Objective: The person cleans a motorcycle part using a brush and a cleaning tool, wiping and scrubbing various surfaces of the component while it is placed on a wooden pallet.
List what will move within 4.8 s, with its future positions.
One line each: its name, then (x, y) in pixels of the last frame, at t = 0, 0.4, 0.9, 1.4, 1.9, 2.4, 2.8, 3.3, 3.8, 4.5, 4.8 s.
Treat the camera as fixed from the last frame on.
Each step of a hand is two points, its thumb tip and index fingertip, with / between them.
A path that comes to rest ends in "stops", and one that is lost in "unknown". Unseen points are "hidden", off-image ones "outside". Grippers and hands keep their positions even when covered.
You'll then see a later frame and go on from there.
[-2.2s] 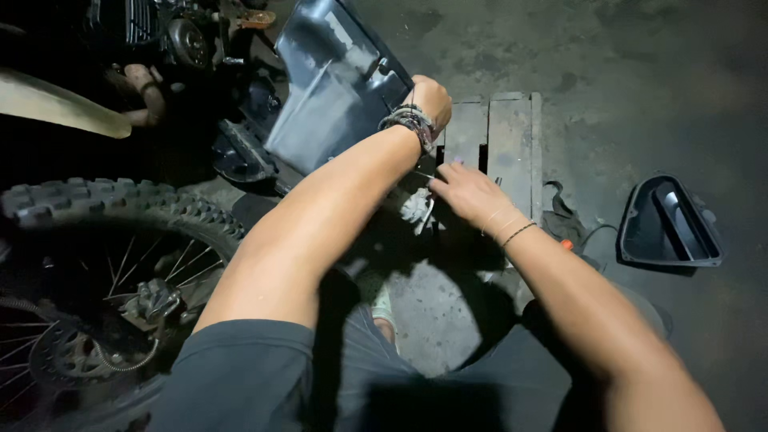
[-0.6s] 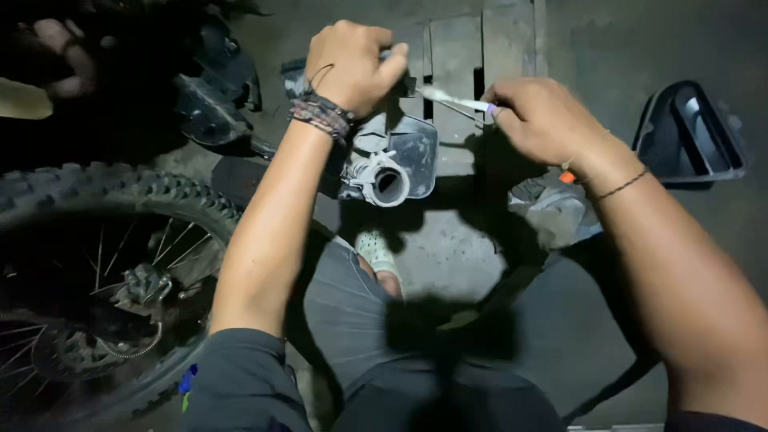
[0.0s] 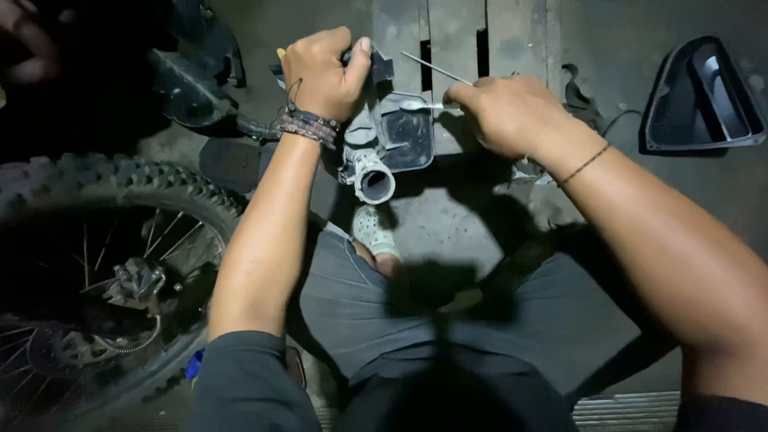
white and purple toothbrush: (446, 107) (418, 107) (438, 103) (406, 104) (438, 105) (407, 109) (428, 113) (431, 122) (456, 128) (444, 140) (439, 126)
right hand: (483, 120)/(452, 98) (446, 115)/(413, 99) (461, 88)/(447, 89) (434, 97)/(438, 105) (470, 100)/(487, 113) (434, 106)/(438, 117) (466, 106)/(427, 111) (470, 125)/(430, 118) (497, 120)/(457, 130) (498, 137)/(495, 136) (493, 124)/(476, 124)

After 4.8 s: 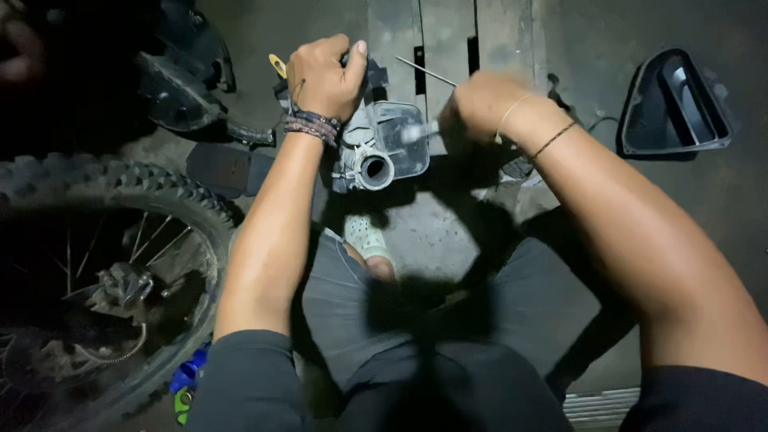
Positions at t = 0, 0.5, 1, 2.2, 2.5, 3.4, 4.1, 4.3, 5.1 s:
white and purple toothbrush: (434, 127) (424, 108) (408, 115) (417, 109) (434, 112) (405, 112) (409, 116) (412, 117) (419, 113)
right hand: (486, 124)/(469, 125) (459, 119)/(450, 116) (431, 125)/(435, 137) (450, 108)/(432, 110) (465, 117)/(470, 128) (427, 109)/(439, 125) (438, 114)/(441, 125) (427, 110)/(442, 119) (445, 104)/(453, 104)

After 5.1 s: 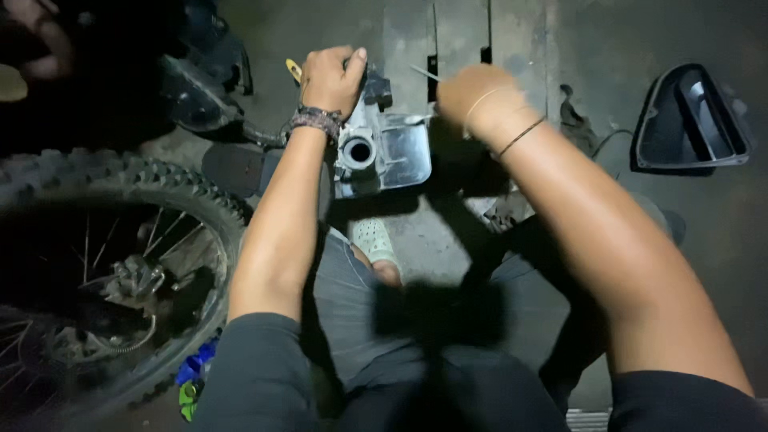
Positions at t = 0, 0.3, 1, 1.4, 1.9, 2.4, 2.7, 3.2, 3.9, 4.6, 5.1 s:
white and purple toothbrush: (430, 118) (415, 119) (410, 116) (415, 117) (437, 115) (436, 129) (437, 132) (436, 128) (404, 128) (409, 118) (406, 125)
right hand: (455, 109)/(463, 109) (437, 112)/(437, 125) (430, 112)/(433, 120) (440, 114)/(438, 126) (466, 109)/(469, 117) (465, 145)/(444, 112) (466, 154)/(448, 120) (469, 155)/(449, 115) (425, 140)/(420, 127) (431, 122)/(433, 132) (427, 123)/(407, 123)

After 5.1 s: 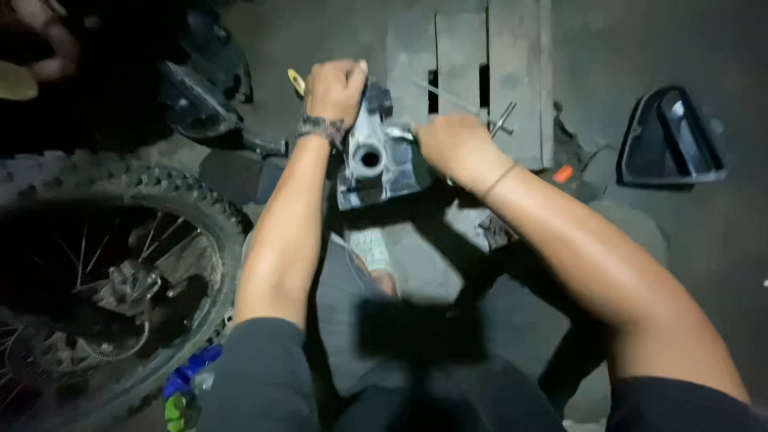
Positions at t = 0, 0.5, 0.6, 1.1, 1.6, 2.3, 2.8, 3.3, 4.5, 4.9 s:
dusty black plastic airbox with intake tube: (372, 142) (338, 74) (346, 61) (367, 27) (380, 74) (385, 92) (348, 27) (384, 43) (390, 84) (392, 87)
white and purple toothbrush: (410, 136) (471, 56) (479, 50) outside (539, 10) (530, 17) outside outside (529, 24) (527, 23)
left hand: (364, 62)/(343, 91) (244, 28)/(261, 64) (251, 22)/(273, 59) (422, 70)/(387, 82) (354, 39)/(339, 68) (336, 36)/(324, 70) (468, 83)/(449, 88) (489, 102)/(480, 107) (334, 19)/(309, 64) (285, 42)/(307, 79)
right hand: (431, 134)/(411, 133) (480, 77)/(466, 44) (477, 74)/(470, 46) (535, 22)/(528, 2) (527, 31)/(523, 23) (520, 34)/(517, 15) (554, 15)/outside (575, 5)/outside (522, 41)/(519, 36) (534, 58)/outside

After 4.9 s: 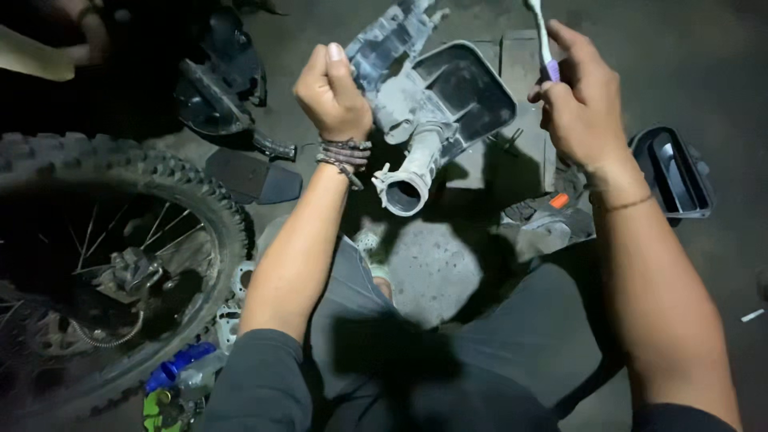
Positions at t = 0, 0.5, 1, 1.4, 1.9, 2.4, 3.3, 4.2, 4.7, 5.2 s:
dusty black plastic airbox with intake tube: (420, 102) (409, 98) (405, 88) (408, 77) (415, 84) (411, 77) (405, 83) (405, 82) (406, 81) (400, 79)
white and purple toothbrush: (547, 58) (485, 120) (446, 117) (421, 87) (433, 91) (439, 96) (461, 107) (462, 118) (452, 134) (444, 155)
left hand: (329, 52)/(341, 88) (318, 61)/(331, 90) (321, 51)/(338, 80) (336, 34)/(348, 67) (340, 31)/(350, 63) (331, 30)/(341, 61) (326, 31)/(338, 61) (321, 26)/(332, 68) (324, 24)/(333, 64) (320, 24)/(331, 57)
right hand: (551, 89)/(548, 23) (503, 158)/(495, 115) (492, 168)/(458, 127) (454, 124)/(426, 95) (466, 123)/(438, 99) (473, 136)/(448, 114) (501, 153)/(465, 116) (469, 168)/(465, 122) (444, 192)/(449, 139) (451, 214)/(442, 160)

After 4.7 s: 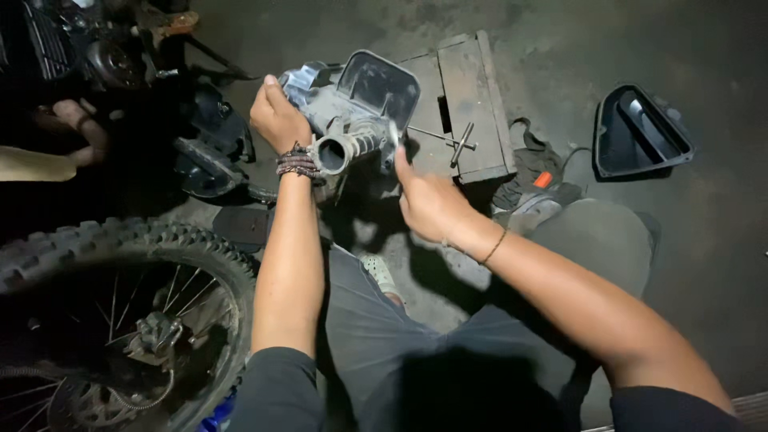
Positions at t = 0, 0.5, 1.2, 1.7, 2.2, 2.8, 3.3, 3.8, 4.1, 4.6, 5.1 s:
white and purple toothbrush: (397, 143) (395, 163) (386, 126) (392, 131) (378, 110) (362, 109) (367, 117) (380, 125) (375, 126) (381, 122) (391, 119)
left hand: (264, 80)/(283, 110) (262, 81)/(280, 105) (269, 86)/(288, 98) (269, 89)/(286, 92) (268, 93)/(287, 104) (265, 97)/(286, 110) (265, 98)/(287, 113) (267, 97)/(287, 111) (269, 99)/(283, 119) (277, 94)/(293, 113) (280, 92)/(295, 117)
right hand: (403, 196)/(397, 148) (415, 214)/(396, 168) (432, 175)/(396, 133) (428, 183)/(399, 140) (413, 153)/(389, 119) (389, 132)/(374, 120) (401, 153)/(384, 129) (412, 156)/(396, 135) (406, 166)/(388, 134) (414, 151)/(397, 129) (427, 149)/(406, 126)

